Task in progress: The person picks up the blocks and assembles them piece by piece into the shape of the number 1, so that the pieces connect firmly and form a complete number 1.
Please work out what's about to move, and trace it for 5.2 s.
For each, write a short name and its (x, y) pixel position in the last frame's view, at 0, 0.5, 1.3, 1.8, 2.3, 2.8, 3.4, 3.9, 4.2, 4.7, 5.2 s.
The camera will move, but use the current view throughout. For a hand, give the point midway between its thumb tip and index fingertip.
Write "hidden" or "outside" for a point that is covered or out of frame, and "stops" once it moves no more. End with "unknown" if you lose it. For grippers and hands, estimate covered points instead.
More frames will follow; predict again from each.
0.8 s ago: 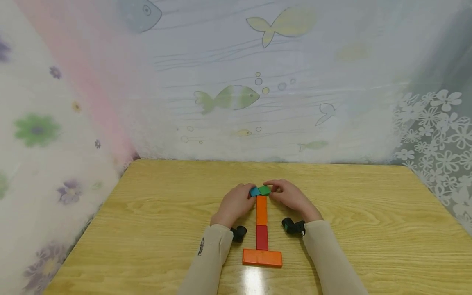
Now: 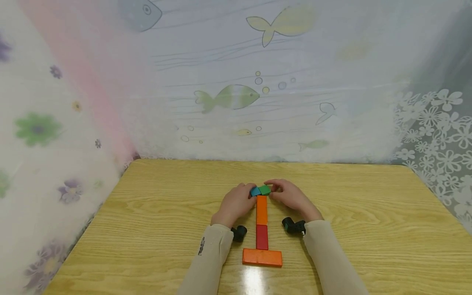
small yellow square block: hidden hidden hidden hidden hidden (220, 218) (220, 218) (221, 219) (223, 219) (226, 215) (230, 212)
left hand: (254, 192) (254, 191) (255, 192) (253, 190) (247, 189) (232, 192) (224, 203) (222, 211) (223, 212) (225, 208) (230, 208)

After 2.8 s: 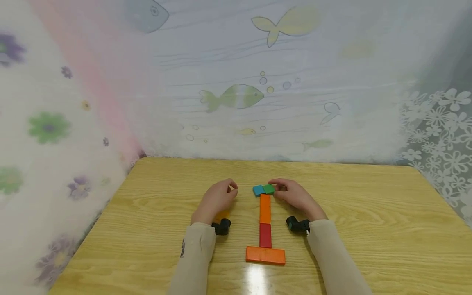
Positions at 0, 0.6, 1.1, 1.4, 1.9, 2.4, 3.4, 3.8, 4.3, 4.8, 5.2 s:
small yellow square block: (223, 216) (223, 216) (225, 217) (226, 217) (230, 213) (234, 210) (239, 204) (244, 199) (249, 198) (249, 195) (250, 194)
left hand: (236, 190) (228, 201) (226, 209) (227, 210) (229, 206) (233, 206) (237, 205) (240, 200) (244, 198) stops

